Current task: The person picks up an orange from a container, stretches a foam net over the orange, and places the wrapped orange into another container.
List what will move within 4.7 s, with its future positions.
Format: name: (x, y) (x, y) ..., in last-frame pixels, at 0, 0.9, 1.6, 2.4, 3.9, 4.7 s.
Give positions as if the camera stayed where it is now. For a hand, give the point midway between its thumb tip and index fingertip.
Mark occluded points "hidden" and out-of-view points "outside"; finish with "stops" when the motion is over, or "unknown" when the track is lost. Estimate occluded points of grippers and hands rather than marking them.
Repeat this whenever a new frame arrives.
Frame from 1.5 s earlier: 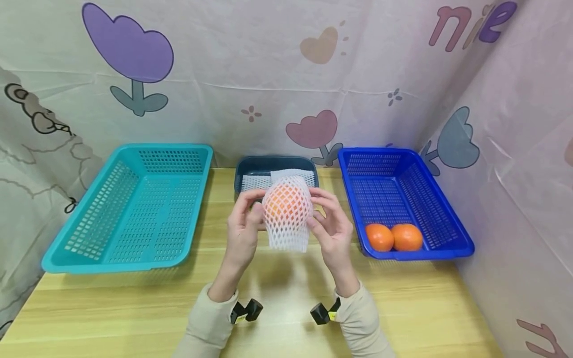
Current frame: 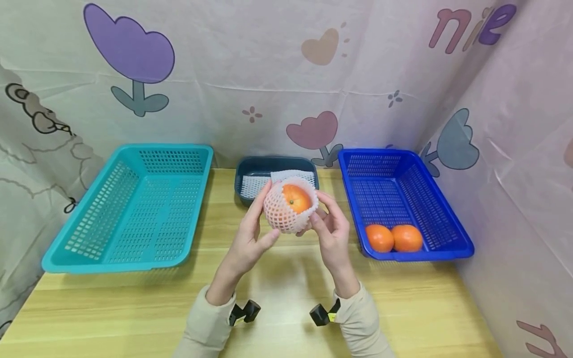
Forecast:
orange: (290, 205) (291, 212) (295, 210) (288, 213) (260, 219) (185, 189)
white foam net: (289, 207) (294, 210) (298, 208) (291, 213) (260, 220) (185, 190)
left hand: (270, 204) (276, 216) (282, 216) (277, 219) (253, 224) (175, 183)
right hand: (305, 203) (295, 216) (303, 207) (301, 214) (267, 214) (192, 180)

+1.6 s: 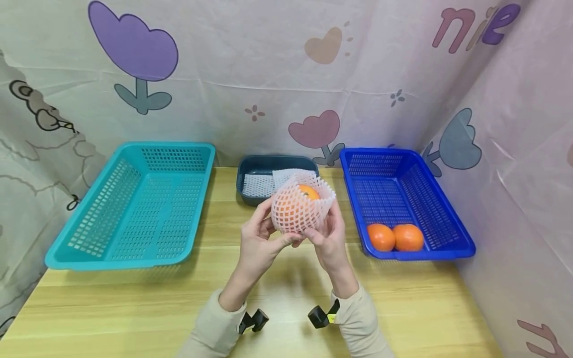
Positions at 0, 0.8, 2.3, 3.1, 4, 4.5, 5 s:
orange: (297, 209) (291, 212) (262, 218) (188, 187) (166, 173) (172, 181) (173, 183)
white foam net: (301, 207) (294, 212) (262, 219) (188, 188) (167, 173) (171, 181) (172, 183)
left hand: (284, 215) (279, 217) (255, 222) (178, 181) (155, 162) (160, 173) (163, 176)
right hand: (305, 206) (303, 213) (269, 213) (195, 178) (169, 153) (172, 163) (169, 165)

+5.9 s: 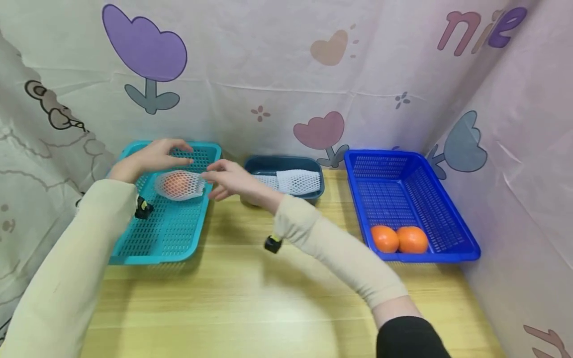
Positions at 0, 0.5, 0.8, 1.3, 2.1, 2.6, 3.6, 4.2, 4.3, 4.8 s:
orange: (385, 239) (385, 239) (385, 239) (387, 238) (394, 228) (410, 201) (330, 198) (301, 211) (300, 212) (289, 222)
left hand: (186, 156) (290, 159) (356, 192) (383, 240) (389, 234) (408, 204) (326, 203) (298, 213) (295, 213) (282, 223)
right hand: (196, 171) (311, 180) (377, 196) (388, 234) (389, 230) (411, 203) (328, 194) (299, 212) (300, 210) (289, 222)

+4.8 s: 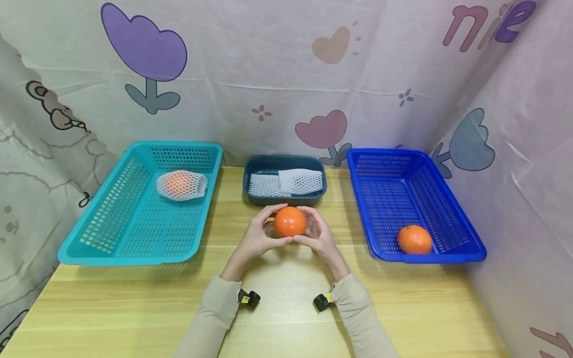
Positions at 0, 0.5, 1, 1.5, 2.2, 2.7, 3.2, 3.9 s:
orange: (290, 223) (287, 231) stops
white foam net: (300, 181) (300, 181) (300, 181) (300, 181) (293, 181) (294, 167) (299, 170) (306, 213)
right hand: (290, 223) (286, 233) (284, 233) (294, 211) (291, 181) (298, 164) (302, 169) (311, 209)

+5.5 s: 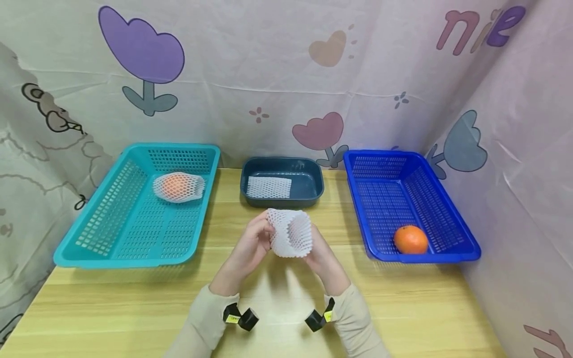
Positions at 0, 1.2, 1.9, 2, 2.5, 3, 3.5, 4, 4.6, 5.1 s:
left hand: (272, 226) (256, 215) (258, 215) (258, 215) (259, 219) (258, 221) (269, 220) (282, 234) (281, 238) (281, 231)
right hand: (285, 220) (292, 214) (292, 215) (292, 215) (292, 220) (291, 223) (291, 223) (291, 224) (292, 229) (290, 221)

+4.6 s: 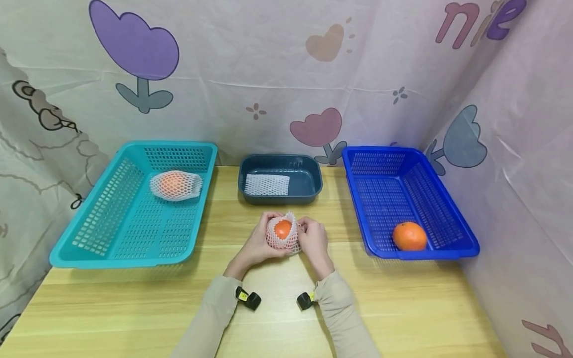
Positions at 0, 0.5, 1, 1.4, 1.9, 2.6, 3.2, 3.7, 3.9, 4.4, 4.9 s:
orange: (283, 233) (282, 228) (288, 229) (290, 228) (292, 228) (294, 226) (277, 217) stops
white foam net: (283, 234) (283, 228) (288, 228) (289, 228) (290, 228) (293, 227) (279, 217) stops
left hand: (280, 236) (279, 229) (273, 218) (273, 218) (269, 219) (285, 224) (272, 217) (267, 214) (265, 211) (266, 212) (262, 209)
right hand: (291, 227) (288, 219) (295, 216) (300, 215) (298, 214) (300, 214) (295, 212) (288, 222) (286, 222) (288, 215) (282, 222)

